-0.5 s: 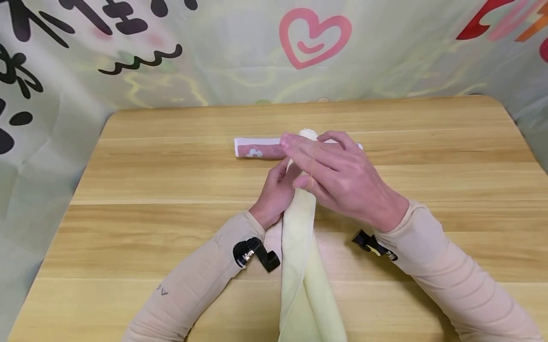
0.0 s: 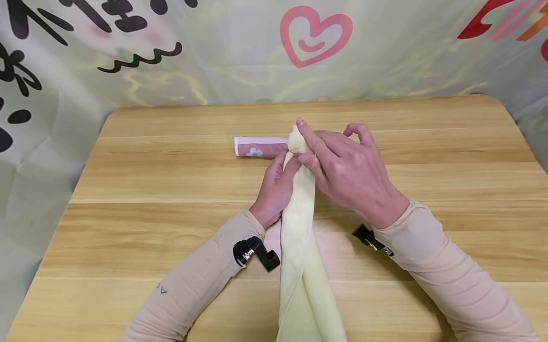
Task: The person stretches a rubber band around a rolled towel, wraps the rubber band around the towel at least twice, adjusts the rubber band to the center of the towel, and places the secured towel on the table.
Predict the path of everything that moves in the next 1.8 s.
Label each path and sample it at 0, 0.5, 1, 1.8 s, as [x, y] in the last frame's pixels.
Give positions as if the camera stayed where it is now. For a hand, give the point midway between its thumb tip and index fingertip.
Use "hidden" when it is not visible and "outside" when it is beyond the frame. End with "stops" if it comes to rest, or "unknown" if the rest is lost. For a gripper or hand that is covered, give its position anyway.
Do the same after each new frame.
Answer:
tan rubber band: [299, 154] [299, 153] [303, 154] [310, 160]
right hand: [302, 140] [315, 134] [324, 135] [319, 129]

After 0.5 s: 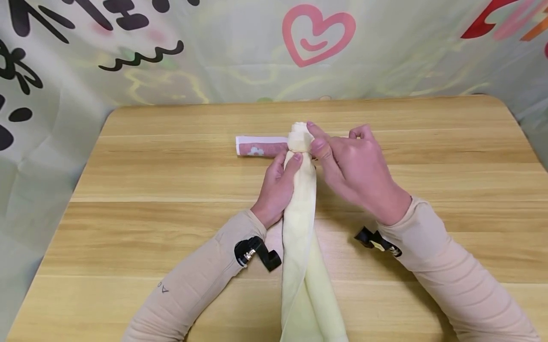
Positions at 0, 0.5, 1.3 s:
tan rubber band: [301, 153] [305, 154] [312, 160]

